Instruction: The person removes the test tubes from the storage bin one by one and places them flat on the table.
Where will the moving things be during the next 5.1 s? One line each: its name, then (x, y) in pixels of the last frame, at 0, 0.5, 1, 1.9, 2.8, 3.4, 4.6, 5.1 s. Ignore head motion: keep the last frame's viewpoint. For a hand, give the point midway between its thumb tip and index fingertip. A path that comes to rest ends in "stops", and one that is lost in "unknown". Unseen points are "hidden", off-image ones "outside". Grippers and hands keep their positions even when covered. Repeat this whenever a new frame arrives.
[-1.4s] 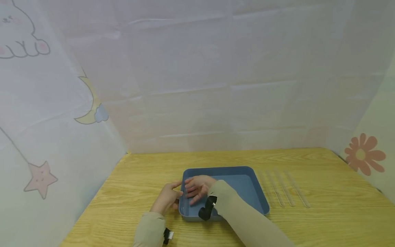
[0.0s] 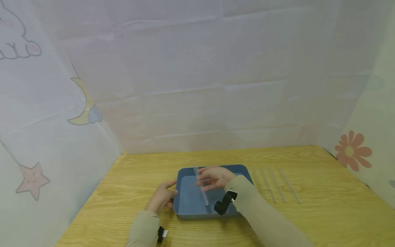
clear test tube: (201, 187) (212, 185) (222, 183) (238, 183) (255, 184) (265, 181) (283, 181) (290, 183)
right hand: (201, 175) (213, 172) (223, 171) (239, 171) (256, 171) (266, 170) (285, 171) (289, 171)

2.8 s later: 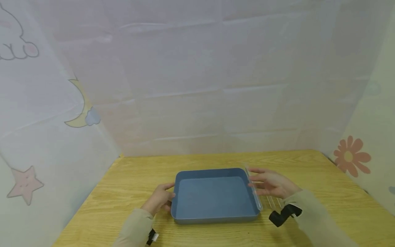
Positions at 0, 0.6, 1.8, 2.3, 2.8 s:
clear test tube: (253, 188) (264, 185) (282, 186) (289, 188) (296, 189)
right hand: (254, 175) (264, 174) (283, 175) (288, 175) (297, 177)

